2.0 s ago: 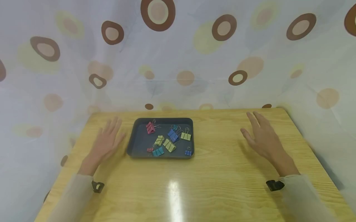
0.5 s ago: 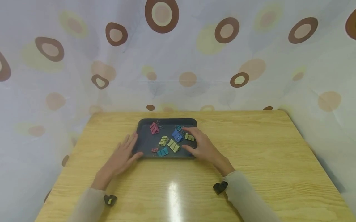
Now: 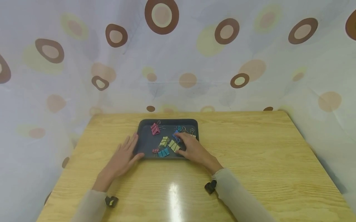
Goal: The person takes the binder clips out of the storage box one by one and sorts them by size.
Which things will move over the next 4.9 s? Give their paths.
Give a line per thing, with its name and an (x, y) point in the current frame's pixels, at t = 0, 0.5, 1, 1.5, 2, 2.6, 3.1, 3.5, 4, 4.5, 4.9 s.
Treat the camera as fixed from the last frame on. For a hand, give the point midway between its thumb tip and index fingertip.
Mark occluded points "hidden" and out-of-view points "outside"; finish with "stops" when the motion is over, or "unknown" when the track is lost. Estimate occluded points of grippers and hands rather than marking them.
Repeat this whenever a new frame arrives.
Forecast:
large yellow binder clip: (174, 146) (173, 146) (174, 145) (177, 144) (185, 141) (194, 140) (201, 137) (206, 135) (212, 131) (216, 127) (217, 125)
right hand: (179, 142) (177, 144) (176, 144) (181, 142) (188, 140) (196, 138) (204, 135) (209, 134) (218, 131) (224, 126) (224, 124)

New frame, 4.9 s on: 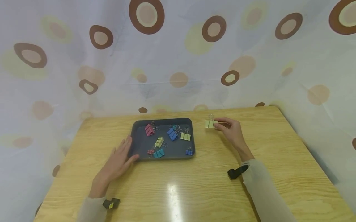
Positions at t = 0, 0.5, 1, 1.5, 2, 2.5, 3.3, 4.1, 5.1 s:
right hand: (217, 122) (216, 122) (215, 123) (216, 123) (215, 123) (204, 126) (183, 134) (179, 133) (173, 132)

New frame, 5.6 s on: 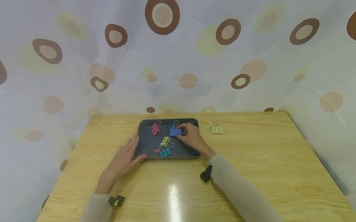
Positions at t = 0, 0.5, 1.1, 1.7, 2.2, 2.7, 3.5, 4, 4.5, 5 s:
large blue binder clip: (176, 132) (181, 131) (193, 130) (209, 127) (220, 124) (233, 124) (236, 128) stops
right hand: (182, 132) (185, 132) (198, 129) (213, 126) (226, 122) (238, 122) (241, 126) (240, 127) (244, 124) (232, 121)

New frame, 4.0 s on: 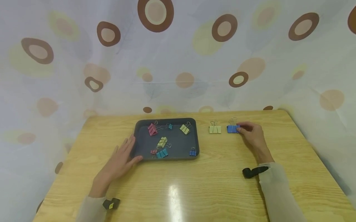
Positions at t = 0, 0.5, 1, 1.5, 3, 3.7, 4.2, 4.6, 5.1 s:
right hand: (239, 126) (243, 123) (231, 120) (211, 125) (161, 132) (157, 131) (156, 131) (157, 131) (162, 130)

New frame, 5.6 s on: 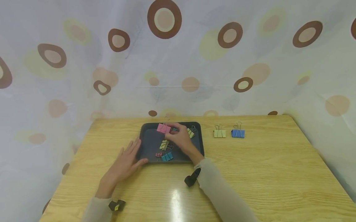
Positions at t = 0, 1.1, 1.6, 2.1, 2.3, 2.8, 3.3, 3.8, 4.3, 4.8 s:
large pink binder clip: (164, 128) (178, 133) (188, 133) (200, 134) (205, 135) (219, 135) (237, 131) (248, 129) (255, 131) (256, 133)
right hand: (170, 129) (184, 131) (195, 132) (206, 132) (211, 133) (226, 134) (242, 129) (255, 128) (260, 129) (262, 130)

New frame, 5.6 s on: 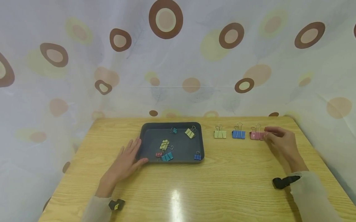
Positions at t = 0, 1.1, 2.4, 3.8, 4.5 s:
right hand: (266, 130) (238, 133) (186, 144) (171, 155) (172, 154)

